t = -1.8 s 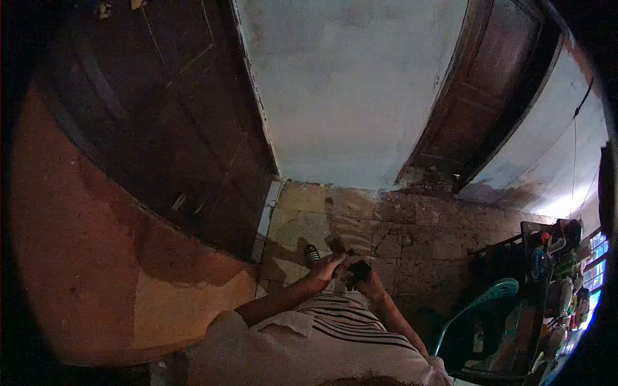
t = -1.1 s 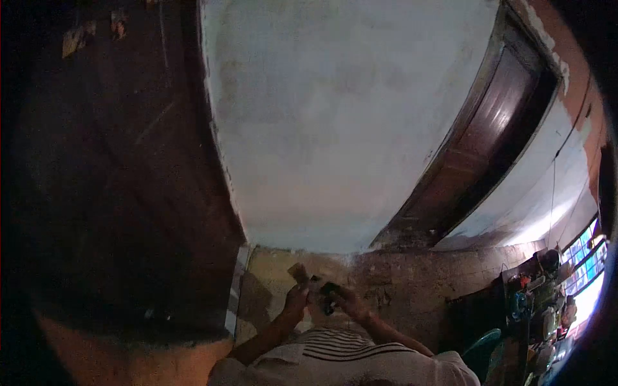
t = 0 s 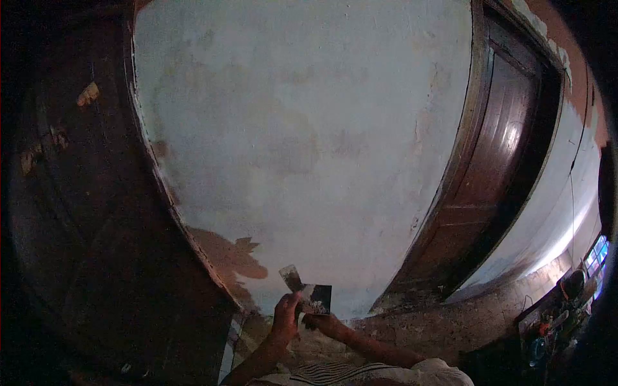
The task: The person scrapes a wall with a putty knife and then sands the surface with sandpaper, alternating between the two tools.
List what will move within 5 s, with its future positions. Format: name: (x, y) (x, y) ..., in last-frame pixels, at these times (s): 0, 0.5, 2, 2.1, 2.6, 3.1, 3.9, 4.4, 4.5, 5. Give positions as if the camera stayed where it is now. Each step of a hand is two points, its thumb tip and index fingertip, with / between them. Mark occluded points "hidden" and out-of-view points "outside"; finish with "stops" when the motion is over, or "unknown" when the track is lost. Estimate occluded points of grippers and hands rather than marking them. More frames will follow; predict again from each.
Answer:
metal putty knife with black handle: (295, 287) (351, 60) (355, 29) (354, 31) (353, 19) (347, 14) (246, 9) (238, 18) (235, 10) (224, 2)
dark square sheet of sandpaper: (317, 298) (264, 306) (263, 314) (263, 314) (264, 316) (263, 313) (247, 314) (247, 316) (244, 317) (239, 319)
left hand: (295, 292)/(298, 295) (249, 300)/(255, 303) (252, 312)/(252, 307) (254, 313)/(253, 308) (251, 313)/(252, 307) (251, 324)/(248, 316) (236, 310)/(239, 310) (224, 313)/(233, 313) (225, 314)/(233, 316) (224, 318)/(231, 319)
right hand: (305, 323)/(301, 315) (353, 94)/(361, 69) (354, 47)/(358, 34) (354, 48)/(358, 35) (353, 34)/(358, 22) (345, 33)/(349, 20) (247, 23)/(251, 12) (237, 33)/(244, 25) (235, 26)/(243, 18) (226, 14)/(233, 5)

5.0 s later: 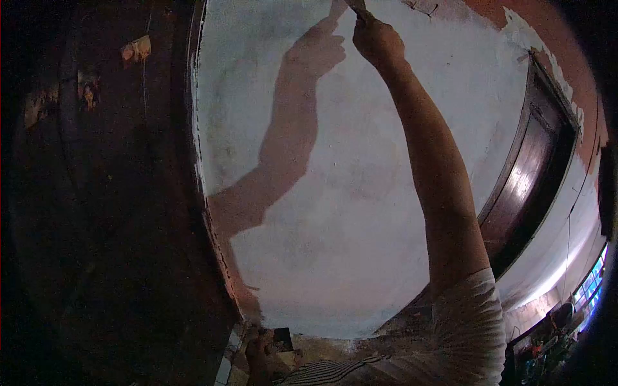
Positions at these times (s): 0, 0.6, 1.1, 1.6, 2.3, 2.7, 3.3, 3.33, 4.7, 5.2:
metal putty knife with black handle: (359, 8) (395, 55) (491, 122) (496, 110) (491, 126) (497, 113) (490, 114) (492, 110) (482, 99) (478, 104)
dark square sheet of sandpaper: (278, 340) (287, 338) (304, 334) (315, 337) (318, 337) stops
left hand: (262, 339)/(266, 340) (273, 329)/(274, 329) (293, 339)/(291, 337) (309, 330)/(305, 328) (313, 334)/(306, 328) (313, 335)/(304, 327) (315, 336)/(305, 325) (316, 336)/(305, 325) (316, 336)/(307, 324) (314, 331)/(311, 323)
right hand: (360, 22)/(363, 15) (396, 81)/(401, 67) (488, 137)/(494, 126) (493, 125)/(495, 116) (486, 142)/(491, 130) (494, 126)/(497, 115) (485, 129)/(489, 118) (487, 124)/(491, 113) (478, 114)/(481, 102) (472, 119)/(474, 109)

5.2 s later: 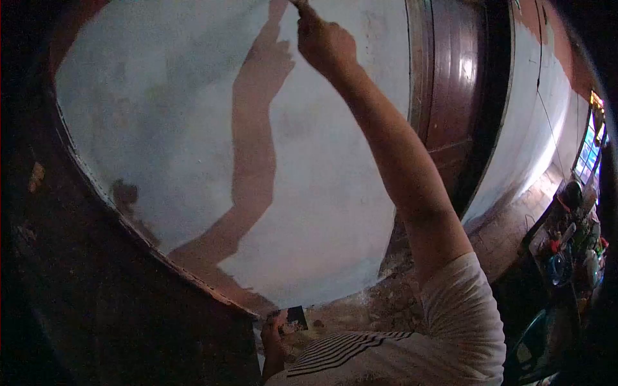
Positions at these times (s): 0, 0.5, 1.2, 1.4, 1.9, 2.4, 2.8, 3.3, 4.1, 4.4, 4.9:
metal putty knife with black handle: (300, 5) (289, 282) (288, 307) (284, 312) (275, 313) (279, 297) (299, 301) (303, 301) (302, 307) (313, 312) (321, 327)
dark square sheet of sandpaper: (291, 320) (295, 316) (304, 322) (305, 324) (289, 326) (258, 318) (247, 277) (251, 261) (248, 270) (252, 282) (261, 340)
left hand: (277, 317)/(277, 308) (277, 312)/(279, 306) (286, 315)/(294, 316) (279, 317)/(288, 318) (272, 324)/(277, 320) (251, 316)/(252, 317) (246, 277)/(243, 275) (248, 259)/(245, 251) (246, 270)/(244, 269) (250, 279)/(247, 277) (254, 328)/(252, 333)
right hand: (301, 25)/(303, 13) (303, 292)/(298, 274) (310, 317)/(306, 312) (309, 323)/(304, 316) (294, 320)/(295, 317) (289, 301)/(293, 298) (307, 309)/(312, 307) (311, 309)/(317, 308) (311, 314)/(317, 311) (322, 321)/(328, 321) (328, 336)/(333, 335)

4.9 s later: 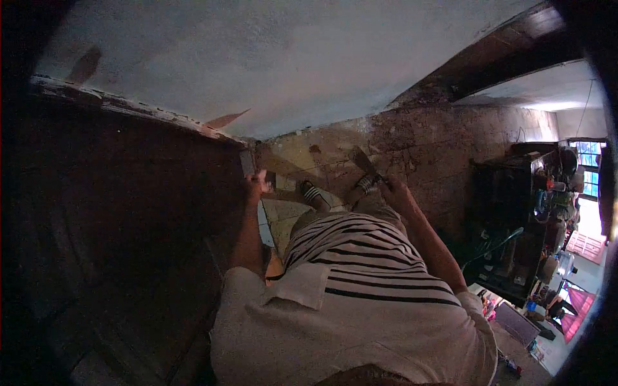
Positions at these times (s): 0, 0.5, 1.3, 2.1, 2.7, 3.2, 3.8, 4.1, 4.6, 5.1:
metal putty knife with black handle: (369, 167) (371, 183) (420, 228) (400, 207) (411, 146) (432, 100) (435, 91) (428, 90) (462, 160) (461, 155)
dark square sheet of sandpaper: (267, 180) (275, 230) (359, 210) (420, 225) (435, 159) (449, 124) (451, 108) (448, 109) (448, 118) (464, 124)
left hand: (257, 165)/(255, 172) (270, 224)/(264, 224) (354, 199)/(345, 194) (401, 215)/(403, 207) (424, 149)/(414, 151) (441, 111)/(435, 115) (445, 99)/(435, 99) (442, 97)/(430, 94) (446, 99)/(444, 93) (462, 110)/(460, 112)
right hand: (382, 181)/(383, 178) (383, 193)/(383, 188) (423, 237)/(422, 234) (419, 235)/(419, 220) (445, 173)/(436, 161) (455, 125)/(445, 126) (458, 127)/(450, 111) (426, 124)/(419, 117) (467, 174)/(459, 170) (462, 167)/(451, 165)

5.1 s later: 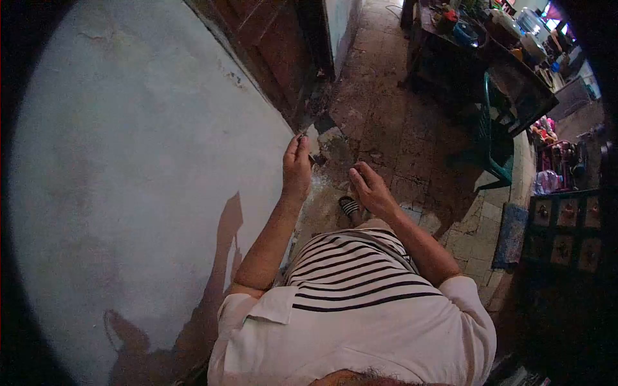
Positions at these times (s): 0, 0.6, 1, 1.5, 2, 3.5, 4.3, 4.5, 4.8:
metal putty knife with black handle: (344, 159) (335, 163) (333, 156) (327, 156) (326, 150) (254, 175) (185, 209) (158, 228) (155, 228)
dark square sheet of sandpaper: (320, 138) (300, 153) (302, 158) (300, 160) (299, 159) (270, 168) (266, 111) (262, 100) (228, 89)
left hand: (304, 137)/(309, 134) (290, 143)/(296, 140) (286, 146)/(295, 144) (283, 149)/(291, 146) (282, 147)/(287, 145) (245, 170)/(254, 171) (183, 210)/(189, 195) (153, 224)/(154, 213) (146, 224)/(153, 216)
right hand: (352, 168)/(351, 171) (341, 169)/(343, 172) (339, 161)/(340, 163) (332, 164)/(338, 166) (336, 152)/(341, 153) (275, 154)/(280, 139) (262, 116)/(263, 106) (259, 99)/(263, 89) (230, 96)/(233, 77)

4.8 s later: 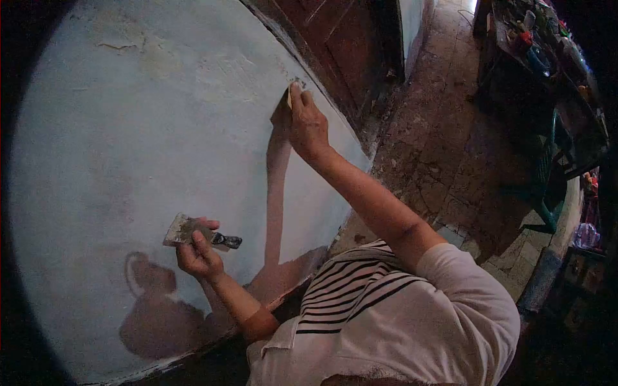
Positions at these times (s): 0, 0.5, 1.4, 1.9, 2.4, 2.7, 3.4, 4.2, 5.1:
dark square sheet of sandpaper: (290, 98) (318, 110) (299, 93) (314, 106) (299, 92) (307, 100) (302, 95) (289, 84) (283, 88)
right hand: (291, 106)/(296, 86) (310, 116)/(320, 99) (300, 105)/(306, 78) (311, 113)/(318, 89) (300, 107)/(311, 81) (304, 110)/(313, 86) (300, 103)/(307, 83) (287, 91)/(297, 71) (282, 97)/(287, 68)

